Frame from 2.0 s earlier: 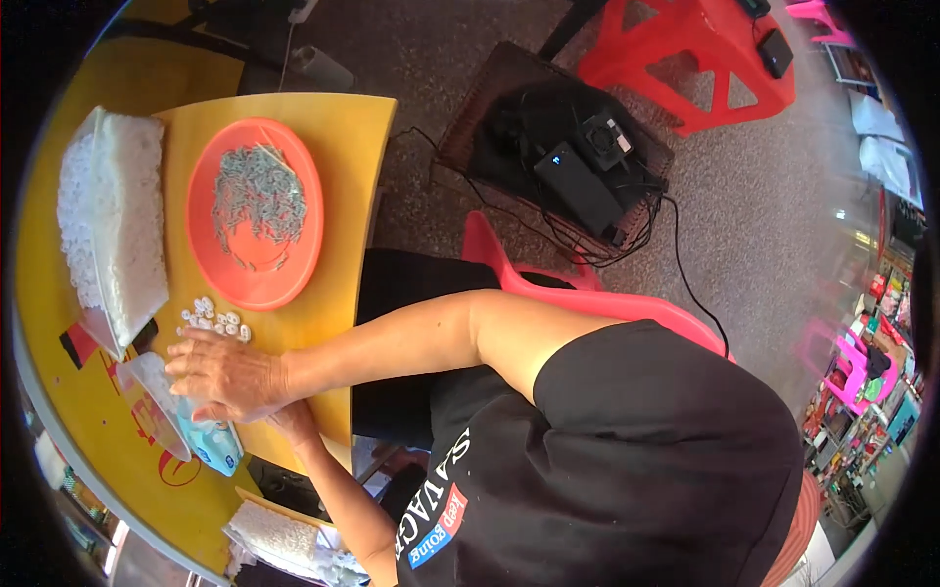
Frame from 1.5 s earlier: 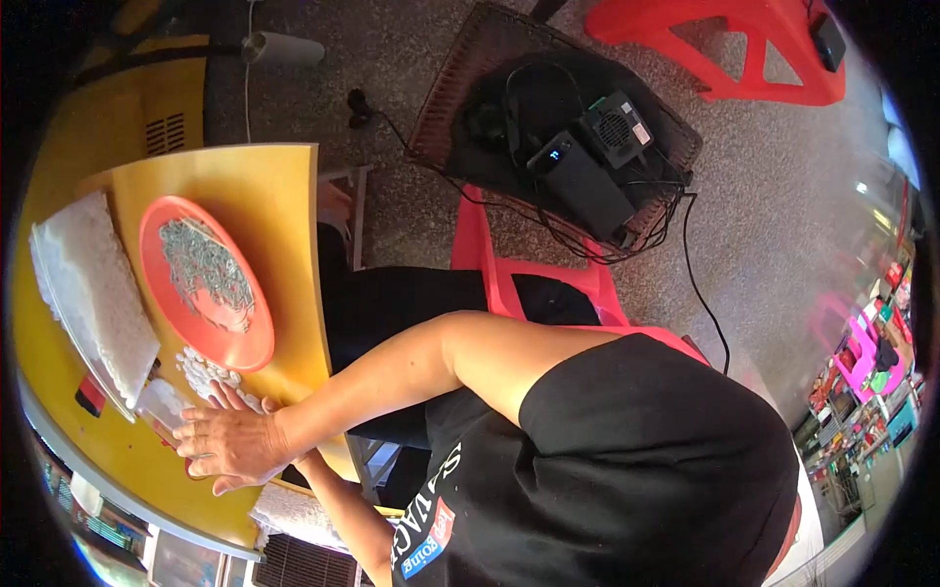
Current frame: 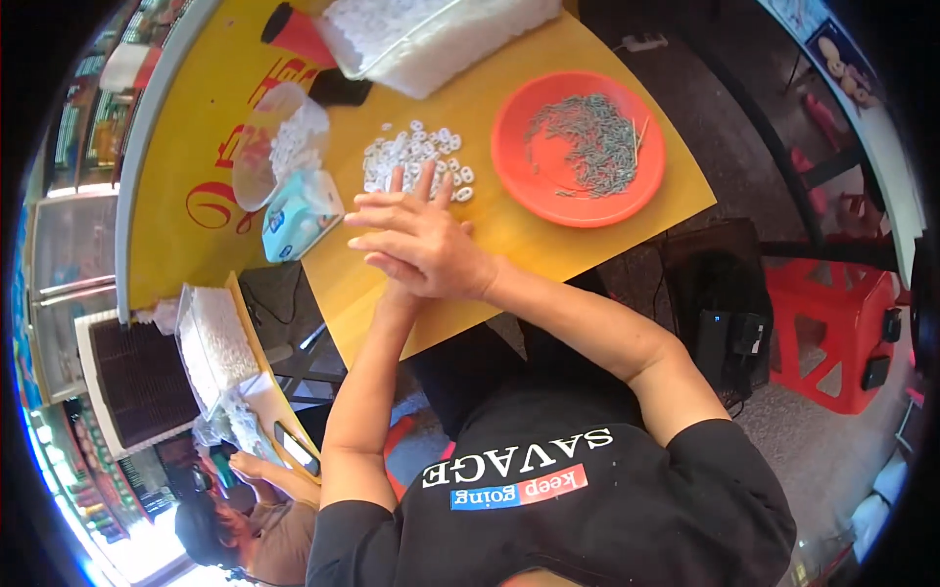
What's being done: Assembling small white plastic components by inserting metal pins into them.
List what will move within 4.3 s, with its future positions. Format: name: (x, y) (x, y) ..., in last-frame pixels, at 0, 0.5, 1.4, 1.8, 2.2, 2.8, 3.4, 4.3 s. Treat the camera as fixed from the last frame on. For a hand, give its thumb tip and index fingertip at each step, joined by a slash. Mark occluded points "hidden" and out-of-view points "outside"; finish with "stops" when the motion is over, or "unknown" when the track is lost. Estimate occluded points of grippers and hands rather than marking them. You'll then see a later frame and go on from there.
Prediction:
white oval plastic piece: hidden hidden (448, 128) (424, 171) (426, 203) (430, 217) (454, 231) (492, 241)
left hand: (468, 230)/(464, 189) (476, 230)/(477, 186) (475, 261)/(469, 225) (435, 235)/(421, 209) (440, 229)/(432, 214) (435, 228)/(428, 222) (453, 242)/(453, 228) (484, 249)/(487, 241)
right hand: (372, 257)/(360, 239) (505, 134)/(495, 118) (459, 155)/(468, 145) (434, 179)/(433, 170) (439, 209)/(435, 199) (439, 209)/(440, 207) (464, 231)/(460, 207) (583, 150)/(581, 139)

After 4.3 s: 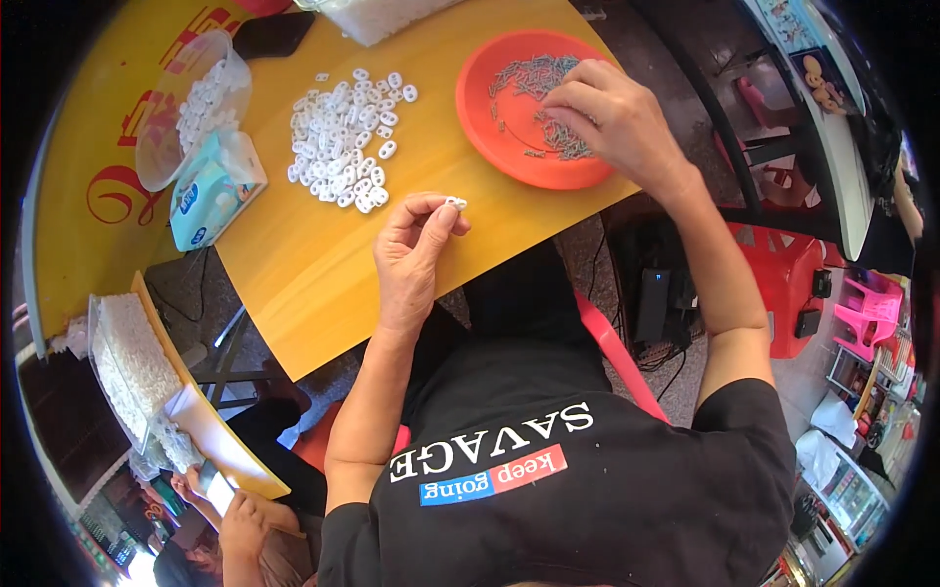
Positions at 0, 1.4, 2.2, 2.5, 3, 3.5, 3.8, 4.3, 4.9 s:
white oval plastic piece: (457, 203) (427, 183) (420, 193) (417, 192) (406, 178) (410, 188) (412, 195) (377, 213) (364, 207)
small metal pin: (540, 114) (454, 154) (429, 191) (424, 187) (414, 175) (418, 184) (418, 190) hidden hidden
left hand: (448, 211)/(449, 202) (420, 192)/(423, 185) (418, 201)/(416, 198) (421, 200)/(419, 200) (400, 181)/(405, 181) (407, 193)/(410, 192) (416, 202)/(413, 204) (377, 220)/(378, 219) (358, 214)/(364, 211)
right hand: (563, 110)/(563, 99) (465, 151)/(452, 146) (434, 173)/(431, 178) (429, 177)/(432, 179) (422, 160)/(417, 167) (428, 178)/(433, 165) (428, 186)/(436, 183) (399, 160)/(397, 151) (393, 144)/(386, 137)

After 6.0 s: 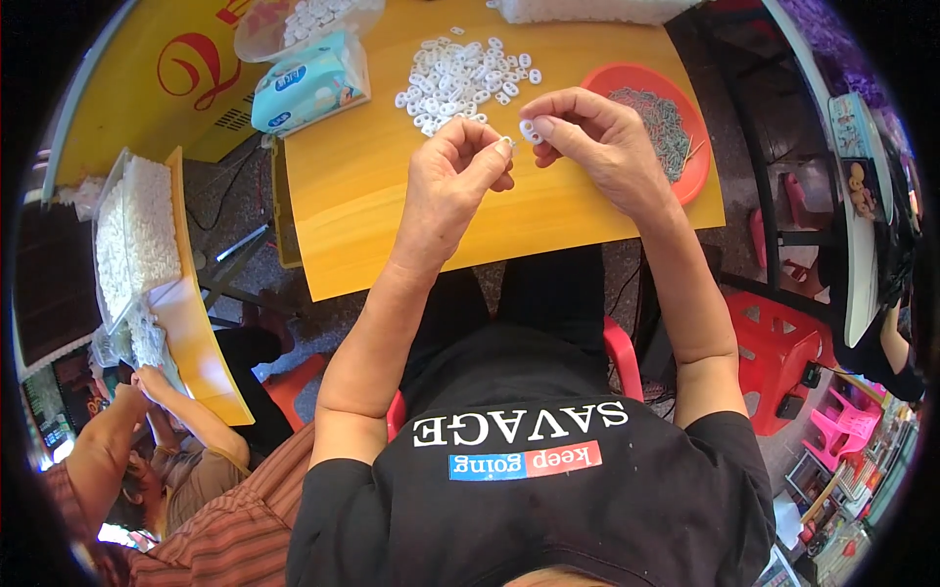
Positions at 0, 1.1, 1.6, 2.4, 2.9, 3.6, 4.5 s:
white oval plastic piece: (507, 142) (509, 134) (508, 145) (496, 183) (240, 185) hidden hidden
white oval plastic piece: (530, 131) (519, 129) (514, 138) (485, 181) (237, 185) hidden hidden
yellow plastic crate: (285, 207) (285, 207) (285, 207) (285, 207) (285, 207) (285, 207) (304, 201)
left hand: (506, 145)/(504, 146) (508, 139)/(508, 143) (505, 154)/(506, 148) (499, 189)/(524, 179) (250, 178)/(240, 169) (263, 230)/(264, 232) (369, 268)/(354, 257)
right hand: (543, 120)/(526, 114) (531, 134)/(525, 121) (528, 140)/(516, 125) (511, 181)/(511, 112) (496, 173)/(483, 149) (512, 148)/(504, 140) (535, 149)/(527, 142)

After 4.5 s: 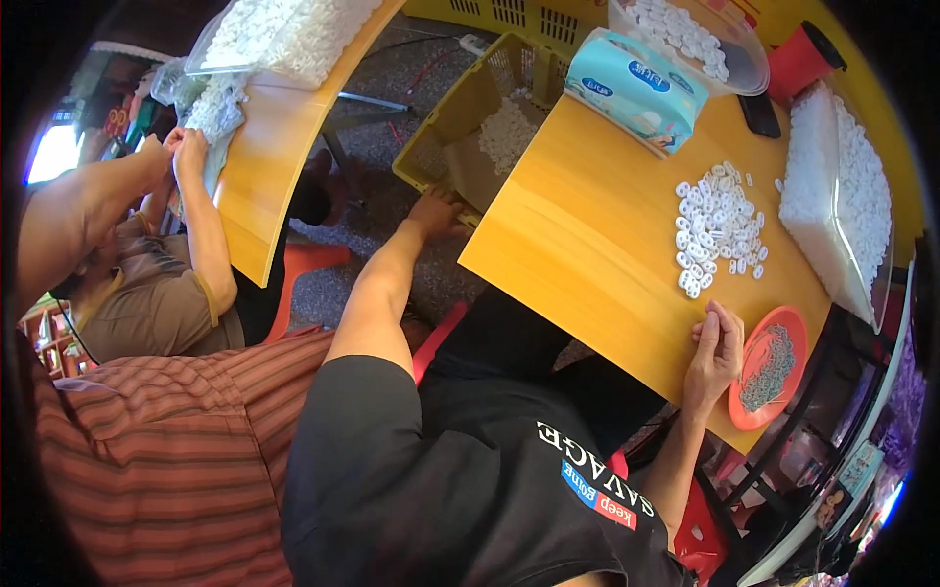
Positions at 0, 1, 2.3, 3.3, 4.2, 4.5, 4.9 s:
yellow plastic crate: (473, 129) (444, 128) (468, 144) stops
white oval plastic piece: hidden hidden (698, 250) (715, 294) (700, 332) stops
left hand: (467, 231)/(460, 208) (423, 191)/(408, 187) (670, 254)/(665, 255) (711, 296)/(712, 294) (696, 332)/(698, 326) stops
right hand: (711, 316)/(711, 304) (702, 311)/(703, 303) (701, 260)/(705, 254) (728, 306)/(720, 294) (761, 366)/(764, 362) (768, 366)/(772, 363) (766, 363)/(769, 355)

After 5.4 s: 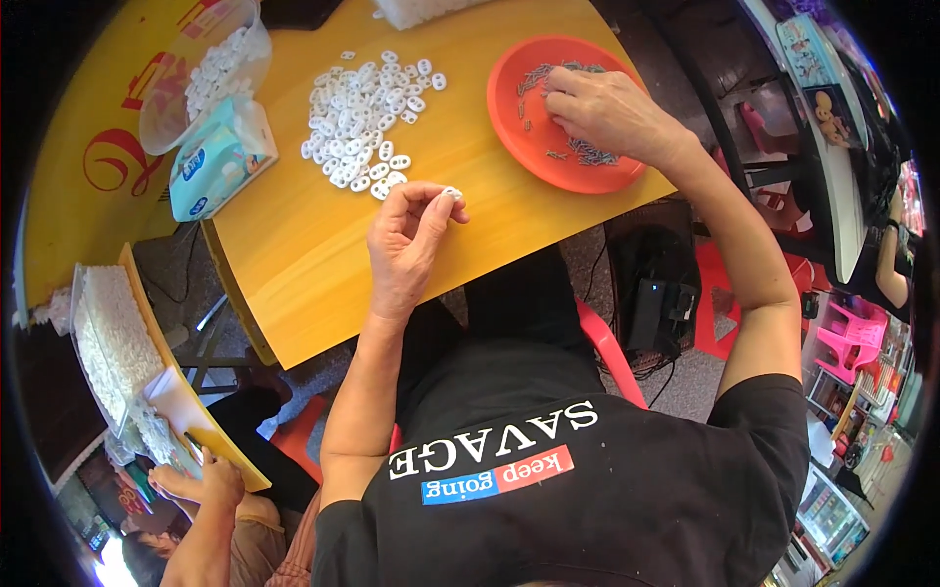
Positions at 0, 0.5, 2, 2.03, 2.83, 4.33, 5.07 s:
white oval plastic piece: (452, 194) (437, 179) (423, 171) (425, 169) (421, 195) (385, 189) (393, 184)
small metal pin: (546, 94) (467, 143) (431, 168) (431, 166) (431, 192) (390, 185) (401, 178)
white oval plastic piece: hidden hidden hidden hidden (390, 129) (395, 166) (394, 172)
left hand: (445, 201)/(447, 192) (428, 185)/(431, 182) (425, 177)/(427, 181) (423, 172)/(426, 178) (418, 197)/(419, 201) (381, 197)/(385, 196) (386, 185)/(391, 186)
right hand: (564, 113)/(563, 106) (485, 149)/(468, 129) (441, 164)/(439, 171) (439, 160)/(439, 169) (441, 188)/(446, 186) (412, 158)/(409, 151) unknown

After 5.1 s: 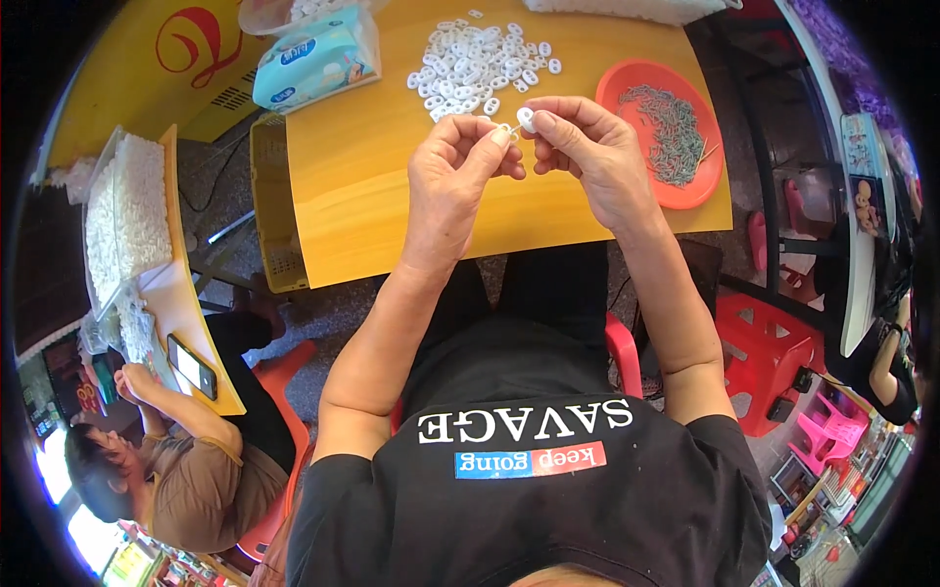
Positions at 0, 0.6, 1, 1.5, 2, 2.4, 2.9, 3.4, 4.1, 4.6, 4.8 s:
white oval plastic piece: (505, 132) (499, 135) (504, 134) (512, 133) (506, 152) (483, 159) (234, 170) hidden hidden hidden hidden
white oval plastic piece: (517, 119) (520, 122) (514, 125) (518, 127) (499, 149) (466, 161) (233, 171) hidden hidden hidden hidden
white oval plastic piece: hidden hidden hidden hidden hidden hidden hidden hidden (508, 78) (520, 124) (512, 141)
left hand: (501, 129)/(500, 134) (499, 133)/(496, 136) (502, 133)/(500, 136) (509, 136)/(510, 139) (508, 157)/(534, 136) (489, 167)/(509, 155) (239, 165)/(220, 161) (396, 158)/(379, 124) (477, 161)/(478, 137) (509, 148)/(514, 129) (504, 155)/(505, 141)

